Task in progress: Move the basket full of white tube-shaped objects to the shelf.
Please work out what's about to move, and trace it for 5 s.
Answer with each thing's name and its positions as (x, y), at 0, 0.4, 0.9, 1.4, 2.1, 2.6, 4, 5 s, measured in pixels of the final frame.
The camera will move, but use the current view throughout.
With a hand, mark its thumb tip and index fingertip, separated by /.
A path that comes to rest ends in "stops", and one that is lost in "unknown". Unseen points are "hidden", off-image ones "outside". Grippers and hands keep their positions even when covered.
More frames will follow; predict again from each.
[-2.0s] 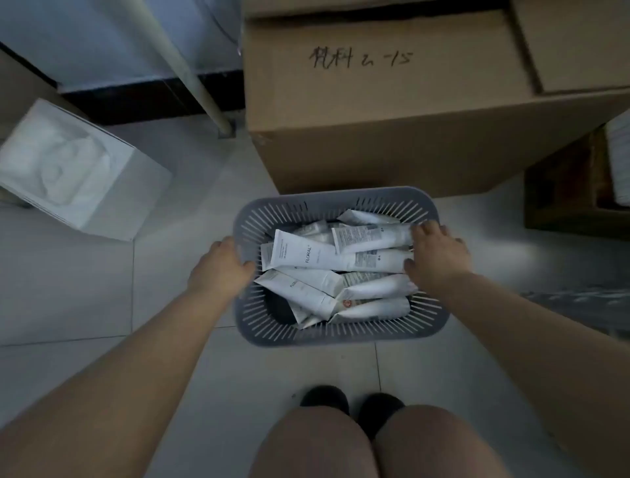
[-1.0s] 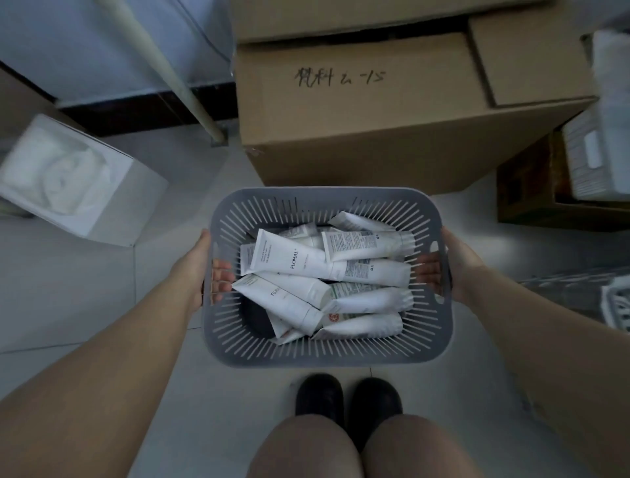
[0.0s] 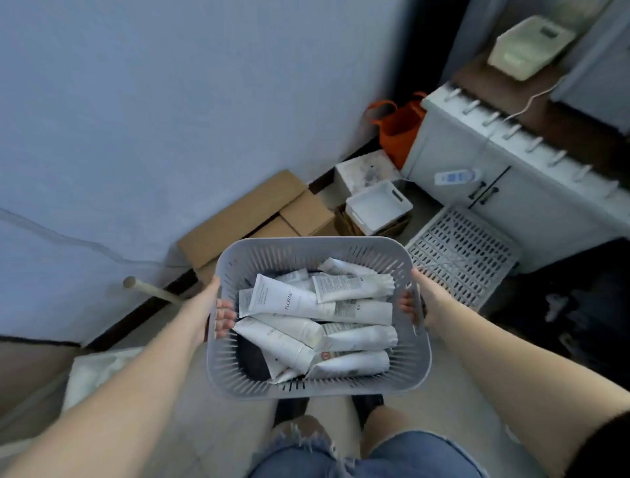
gray slotted plastic basket: (318, 317) (347, 352) outside outside outside hidden hidden hidden
left hand: (219, 274)/(234, 309) (286, 249)/(281, 287) (434, 340)/(403, 371) outside outside outside unknown
right hand: (410, 265)/(401, 294) (480, 367)/(450, 390) outside outside outside unknown

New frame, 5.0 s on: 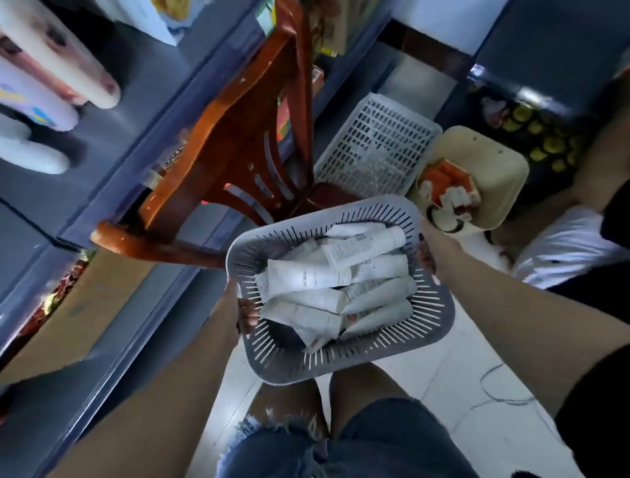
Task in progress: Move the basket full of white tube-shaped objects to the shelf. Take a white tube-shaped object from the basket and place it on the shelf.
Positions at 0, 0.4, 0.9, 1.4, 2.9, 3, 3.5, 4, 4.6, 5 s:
gray slotted plastic basket: (339, 289) (366, 258) (359, 246) (350, 253) stops
white FLORAL cleanser tube: (307, 276) (307, 276) (307, 276) (307, 276) (339, 176) (325, 162) hidden hidden hidden hidden
white FLORAL cleanser tube: (363, 246) (363, 246) (363, 246) (363, 246) (383, 197) (384, 170) hidden hidden hidden hidden
left hand: (231, 269)/(243, 305) (282, 212)/(288, 234) (298, 187)/(297, 210) (316, 192)/(315, 176) (343, 141)/(341, 145) (334, 110)/(331, 115) unknown
right hand: (413, 215)/(413, 240) (462, 239)/(451, 267) (446, 258)/(425, 280) (399, 254)/(419, 240) (384, 167)/(381, 154) (381, 134)/(378, 120) unknown

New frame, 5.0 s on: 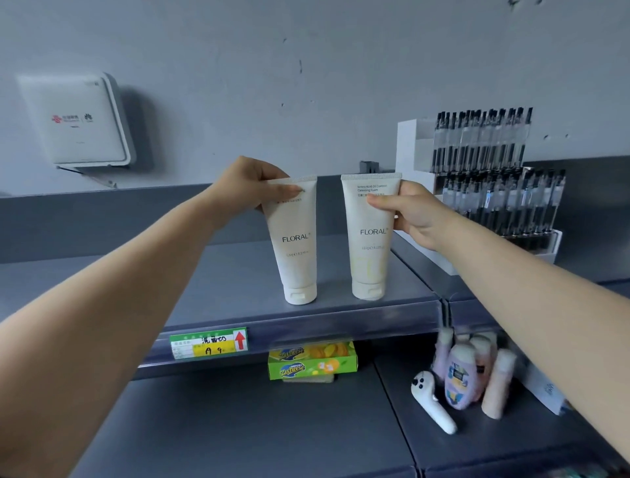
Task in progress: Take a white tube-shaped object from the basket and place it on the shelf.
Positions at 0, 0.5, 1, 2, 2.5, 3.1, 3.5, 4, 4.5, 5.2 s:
left hand: (298, 192)/(295, 192) (302, 194)/(300, 197) (289, 161)/(286, 146) outside outside outside outside outside outside outside
right hand: (364, 201)/(359, 189) (365, 203)/(361, 192) (397, 182)/(416, 171) outside outside outside outside outside outside outside

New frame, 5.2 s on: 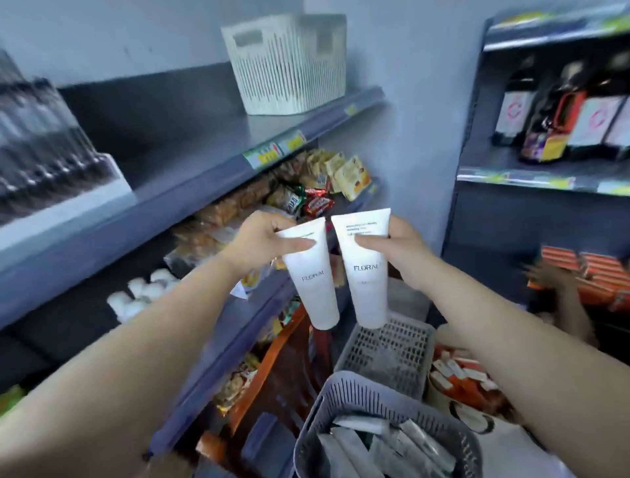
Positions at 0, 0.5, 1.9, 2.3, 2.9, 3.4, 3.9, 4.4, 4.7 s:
white FLORAL cleanser tube: (311, 275) (68, 164) hidden hidden hidden hidden hidden hidden hidden
white FLORAL cleanser tube: (365, 267) (178, 139) outside outside outside outside stops
left hand: (312, 244)/(289, 254) (71, 93)/(54, 103) unknown
right hand: (354, 239)/(352, 222) (141, 83)/(130, 45) outside outside outside outside outside outside outside

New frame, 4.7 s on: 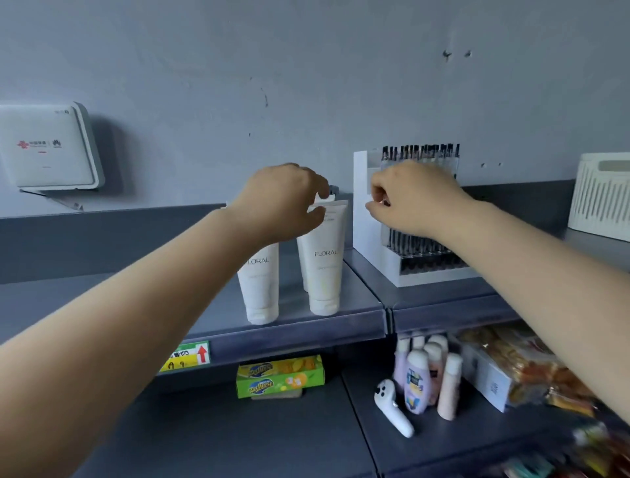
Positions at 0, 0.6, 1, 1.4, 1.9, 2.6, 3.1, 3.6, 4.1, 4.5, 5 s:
white FLORAL cleanser tube: hidden hidden outside outside outside outside outside outside (583, 302) (384, 164) (246, 100)
white FLORAL cleanser tube: hidden hidden outside outside outside outside outside outside outside (467, 164) (288, 90)
left hand: (324, 200)/(328, 186) (525, 345)/(520, 316) outside outside outside outside outside outside (570, 272)/(575, 245) (385, 140)/(393, 120) (254, 82)/(252, 56)
right hand: (367, 197)/(376, 200) (565, 356)/(566, 333) outside outside outside outside outside outside outside (465, 127)/(460, 118) (321, 66)/(319, 55)

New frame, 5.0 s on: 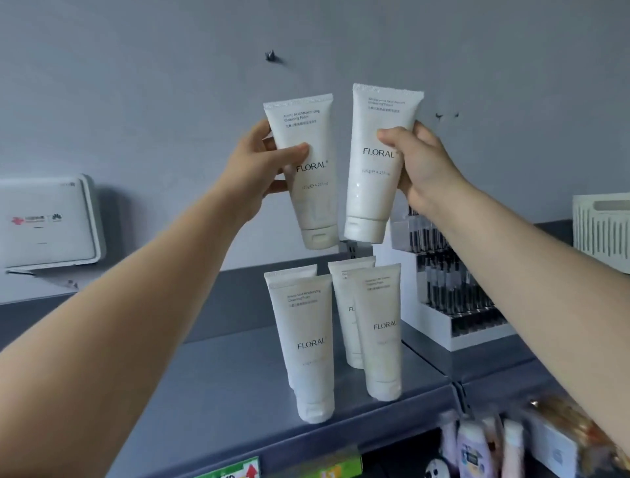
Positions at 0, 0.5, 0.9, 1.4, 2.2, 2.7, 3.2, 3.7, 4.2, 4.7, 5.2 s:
white FLORAL cleanser tube: (285, 310) (285, 310) (285, 310) (285, 310) (285, 310) (298, 275) (297, 273) (291, 275) hidden hidden hidden
white FLORAL cleanser tube: (348, 311) (348, 311) (348, 311) (348, 311) (348, 311) (346, 310) (345, 304) (350, 326) (350, 326) hidden hidden
white FLORAL cleanser tube: (308, 171) (287, 214) (290, 255) (292, 263) (293, 262) (293, 262) (293, 262) (293, 262) hidden hidden hidden
white FLORAL cleanser tube: (377, 163) (343, 206) (339, 253) (334, 275) (333, 273) (333, 273) (333, 273) (333, 273) hidden hidden hidden
left hand: (307, 151)/(303, 127) (284, 201)/(281, 180) (287, 253)/(289, 239) (280, 281)/(278, 271) (279, 240)/(278, 233) (285, 289)/(296, 286) (289, 285)/(296, 282) (301, 233)/(298, 228) (421, 268)/(413, 241) outside outside
right hand: (377, 134)/(377, 124) (336, 194)/(335, 179) (337, 253)/(331, 242) (343, 271)/(337, 268) (329, 240)/(329, 232) (358, 274)/(360, 269) (348, 277)/(342, 274) (338, 216)/(337, 217) (445, 258)/(451, 250) outside outside

